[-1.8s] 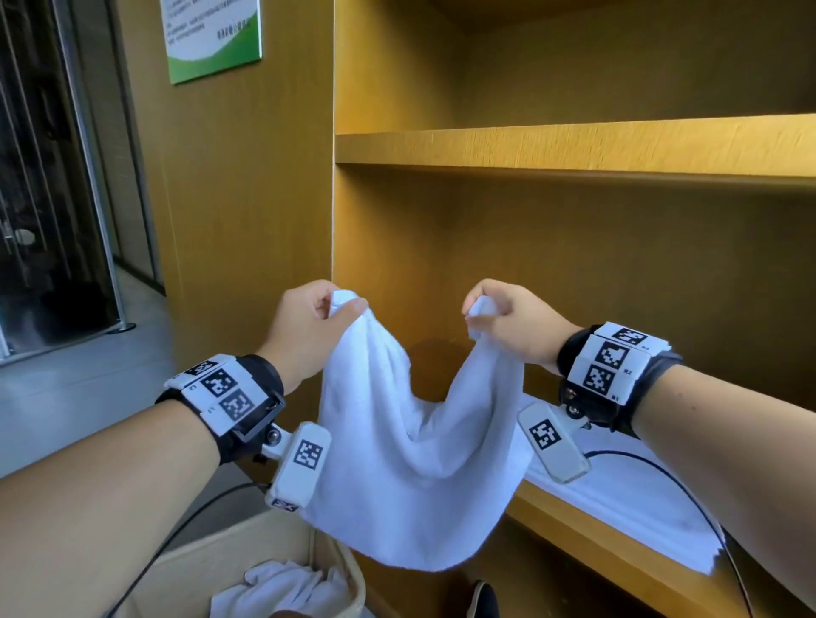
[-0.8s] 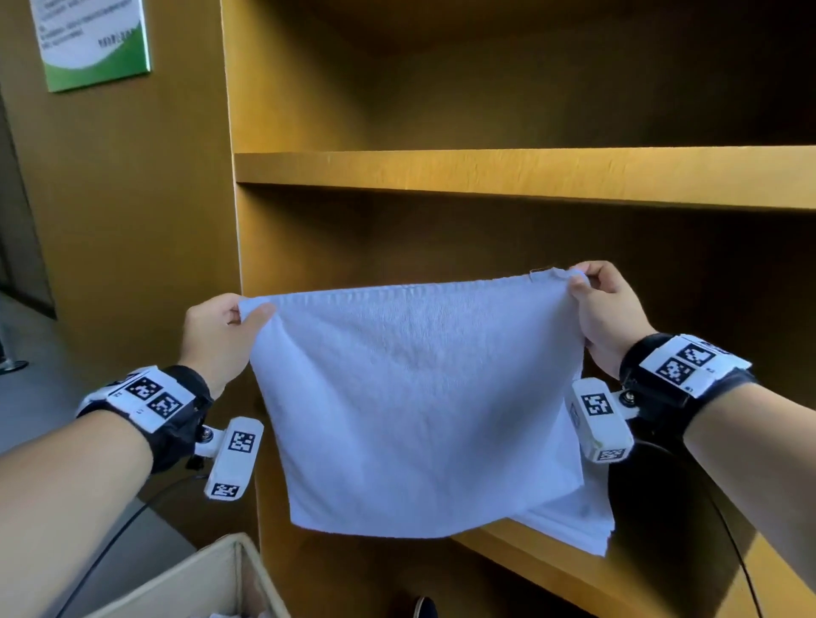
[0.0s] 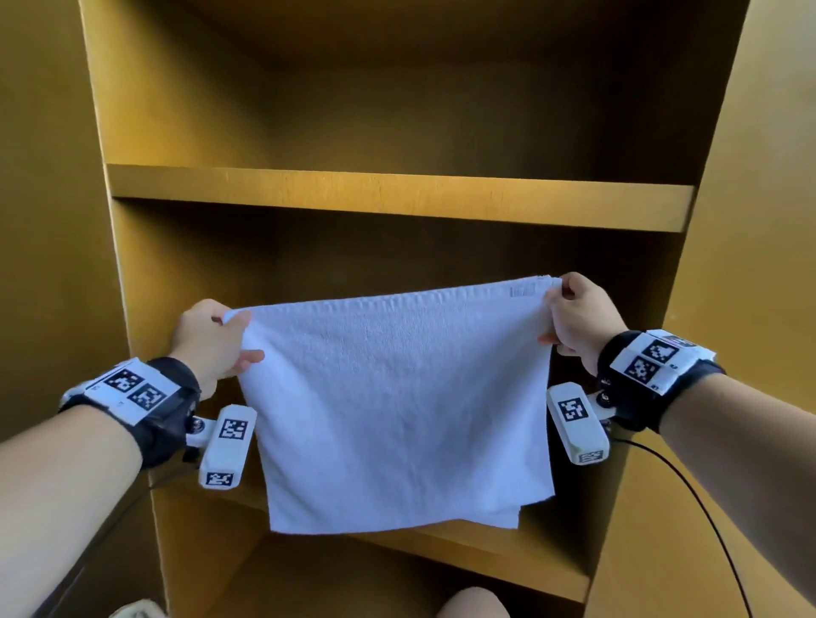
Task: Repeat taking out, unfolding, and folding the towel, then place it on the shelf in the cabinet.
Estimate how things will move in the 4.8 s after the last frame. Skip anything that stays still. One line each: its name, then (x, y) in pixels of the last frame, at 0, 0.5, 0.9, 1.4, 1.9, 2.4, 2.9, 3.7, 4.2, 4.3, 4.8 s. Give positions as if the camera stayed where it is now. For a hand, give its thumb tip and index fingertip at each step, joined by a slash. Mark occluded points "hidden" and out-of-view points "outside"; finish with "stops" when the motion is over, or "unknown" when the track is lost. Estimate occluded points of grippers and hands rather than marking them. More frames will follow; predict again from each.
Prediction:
white towel: (402, 408) (417, 369) (420, 341) (416, 356) (410, 388) (405, 454) (406, 479) (410, 461) (407, 460) (407, 458) (404, 452)
left hand: (245, 311)/(237, 313) (288, 281)/(275, 272) (306, 260)/(303, 259) (306, 287)/(304, 284) (283, 329)/(284, 333) (283, 403)/(282, 414) (296, 433)/(293, 445) (328, 400)/(318, 411) (327, 407)/(310, 418) (324, 410)/(306, 423) (307, 430)/(290, 441)
right hand: (554, 285)/(544, 290) (570, 273)/(562, 269) (556, 270)/(550, 266) (547, 310)/(542, 301) (546, 347)/(535, 354) (535, 422)/(529, 428) (527, 447)/(523, 448) (521, 438)/(520, 431) (511, 441)/(514, 453) (508, 443)/(514, 456) (503, 462)/(528, 451)

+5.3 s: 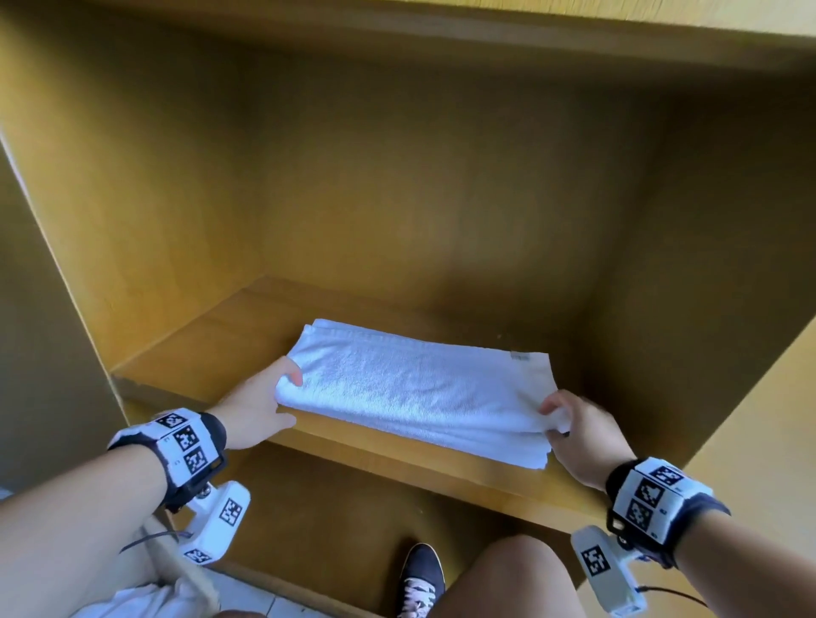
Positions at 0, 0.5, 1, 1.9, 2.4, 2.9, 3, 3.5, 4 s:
white towel: (421, 382) (427, 361) (428, 331) (412, 388) (409, 395) (416, 357) (418, 358) (414, 377) (412, 379)
left hand: (291, 417)/(298, 387) (284, 332)/(295, 339) (274, 253)/(265, 273) (300, 309)/(284, 312) (295, 364)/(291, 367) (299, 306)/(290, 322) (302, 306)/(295, 319) (305, 335)/(287, 343) (291, 350)/(265, 364)
right hand: (552, 431)/(544, 412) (559, 371)/(562, 361) (583, 290)/(592, 309) (529, 356)/(534, 352) (517, 388)/(524, 388) (536, 352)/(533, 355) (534, 354)/(533, 357) (529, 386)/(530, 391) (521, 405)/(549, 399)

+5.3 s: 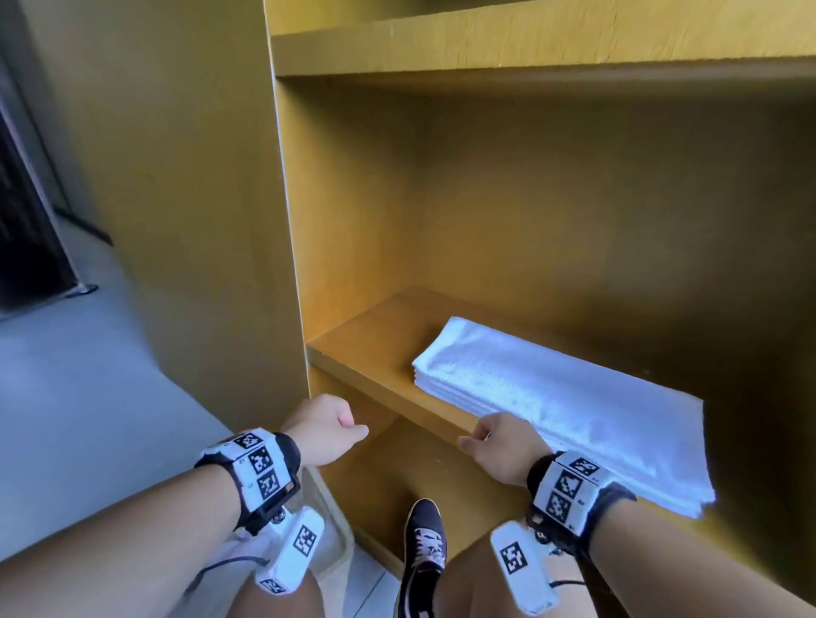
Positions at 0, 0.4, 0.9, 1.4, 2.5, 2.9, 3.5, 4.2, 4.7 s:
white towel: hidden (262, 562) (262, 562) (237, 563) (249, 553) (246, 516) (247, 483) (257, 473) (261, 477)
left hand: (365, 424)/(348, 440) (294, 460)/(278, 477) (218, 510)/(192, 535) (200, 545)/(193, 565) (223, 545)/(222, 550) (220, 493)/(217, 496) (210, 454)/(213, 470) (239, 452)/(247, 452) (241, 445)/(251, 440)
right hand: (460, 434)/(476, 450) (378, 456)/(395, 471) (293, 500)/(306, 508) (262, 532)/(271, 527) (261, 519)/(270, 520) (260, 476)/(273, 483) (268, 425)/(265, 431) (274, 409)/(273, 419) (267, 440)/(277, 448)

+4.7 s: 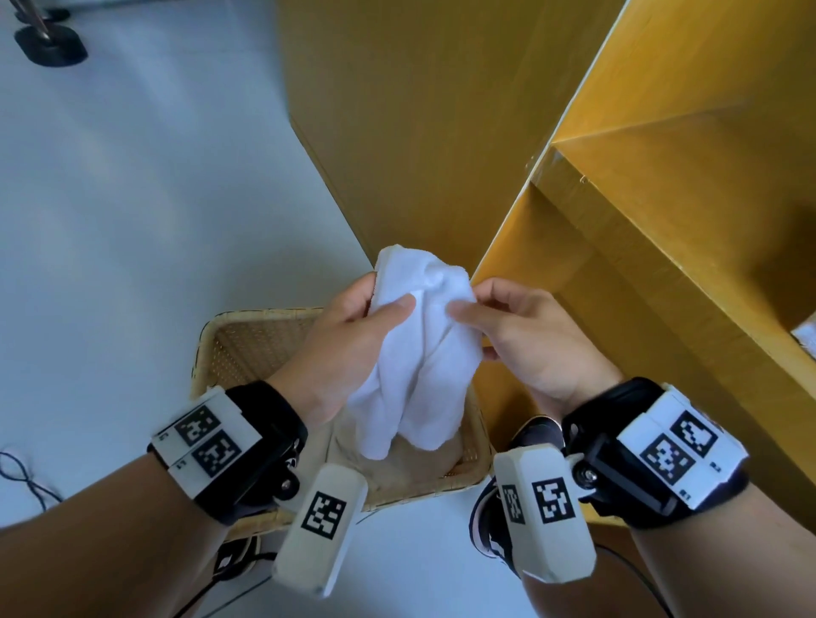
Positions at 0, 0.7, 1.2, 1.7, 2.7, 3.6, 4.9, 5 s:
white towel: (416, 350) (417, 350) (426, 319) (390, 331) (368, 324) (359, 315) (397, 335) (394, 335)
left hand: (409, 298)/(419, 289) (389, 292)/(359, 290) (434, 355)/(420, 353) (345, 284)/(316, 311) (354, 279)/(372, 275) (317, 257)/(328, 254) (392, 307)/(398, 313) (384, 310)/(401, 316)
right hand: (450, 304)/(458, 323) (490, 270)/(477, 270) (503, 241)/(478, 238) (487, 253)/(480, 254) (411, 330)/(405, 318) (428, 307)/(454, 331) (439, 255)/(428, 267) (416, 285)/(412, 290)

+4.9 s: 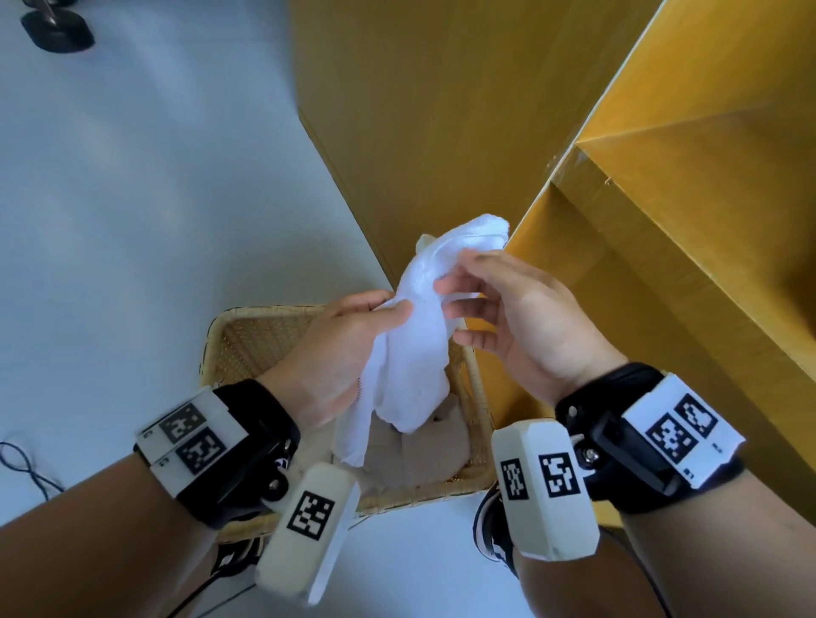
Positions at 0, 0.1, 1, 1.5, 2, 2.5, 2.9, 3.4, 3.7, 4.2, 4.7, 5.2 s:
white towel: (414, 338) (411, 338) (403, 370) (430, 339) (432, 331) (405, 347) (403, 341) (406, 340) (415, 340) (419, 348) (395, 340) (371, 341)
left hand: (410, 308)/(414, 315) (401, 312)/(417, 317) (395, 305)/(405, 316) (402, 313)/(385, 338) (352, 259)/(344, 311) (365, 274)/(372, 287) (363, 265)/(361, 278) (374, 270)/(394, 270) (391, 277)/(419, 266) (404, 284)/(432, 276) (367, 251)/(375, 286) (291, 237)/(310, 251)
right hand: (461, 257)/(449, 269) (436, 288)/(432, 292) (422, 326)/(410, 290) (470, 278)/(457, 282) (493, 270)/(483, 260) (468, 295)/(455, 287) (453, 284)/(460, 292) (439, 286)/(439, 295) (433, 276)/(436, 289) (439, 274)/(443, 288) (408, 320)/(471, 351) (449, 354)/(514, 370)

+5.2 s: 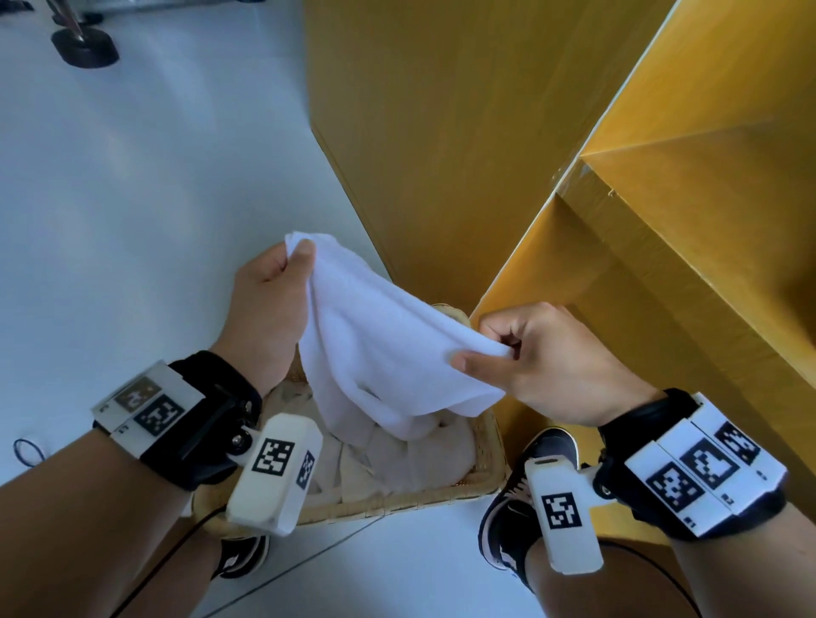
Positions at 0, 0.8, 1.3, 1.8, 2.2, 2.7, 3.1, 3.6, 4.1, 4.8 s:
white towel: (383, 344) (374, 341) (372, 347) (400, 364) (399, 373) (435, 354) (451, 353) (492, 344) (583, 264) (721, 277)
left hand: (308, 243)/(325, 257) (246, 251)/(274, 263) (268, 237)/(272, 277) (387, 262)/(347, 303) (421, 298)/(395, 328) (389, 291)/(413, 305) (415, 319)/(406, 307) (429, 288)/(377, 338) (475, 344)/(456, 368) (400, 357)/(312, 372)
right hand: (457, 358)/(520, 373) (525, 344)/(550, 354) (521, 356)/(528, 362) (448, 372)/(466, 331) (417, 326)/(419, 326) (470, 270)/(452, 283) (490, 251)/(465, 252) (579, 111)/(531, 122) unknown

